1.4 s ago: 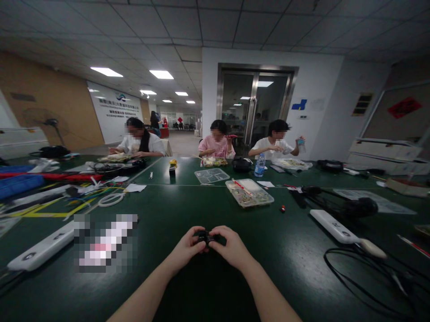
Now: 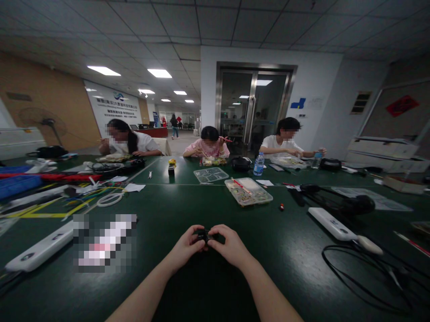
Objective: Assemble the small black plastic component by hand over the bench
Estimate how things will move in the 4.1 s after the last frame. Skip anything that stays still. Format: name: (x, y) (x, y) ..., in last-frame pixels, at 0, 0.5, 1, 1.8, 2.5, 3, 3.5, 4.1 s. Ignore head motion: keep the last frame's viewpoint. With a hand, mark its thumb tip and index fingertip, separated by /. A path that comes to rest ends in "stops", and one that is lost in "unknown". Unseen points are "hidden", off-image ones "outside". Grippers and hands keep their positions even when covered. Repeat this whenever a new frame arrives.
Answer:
right hand: (210, 243)/(208, 236) (222, 227)/(220, 221) (225, 226)/(224, 219) (210, 243)/(207, 236) (213, 240)/(210, 227) (212, 239)/(210, 228) (213, 239)/(210, 229) (210, 241)/(207, 232)

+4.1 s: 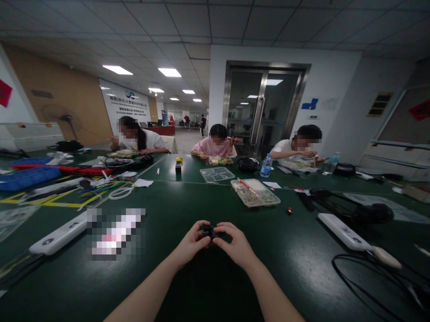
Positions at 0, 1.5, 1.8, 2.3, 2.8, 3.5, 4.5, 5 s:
small black plastic component: (209, 232) (210, 228) (208, 227) (209, 227) (211, 228) (209, 232) (203, 239) (203, 238)
left hand: (211, 238)/(209, 226) (208, 233)/(206, 221) (207, 233)/(206, 220) (208, 235)/(206, 220) (208, 236)/(208, 222) (211, 239)/(210, 226) (197, 221)/(212, 226) (200, 222)/(214, 227)
right hand: (215, 240)/(213, 231) (226, 228)/(225, 221) (230, 223)/(230, 219) (232, 224)/(231, 218) (227, 230)/(227, 224) (215, 241)/(213, 233) (213, 248)/(207, 231) (213, 246)/(205, 232)

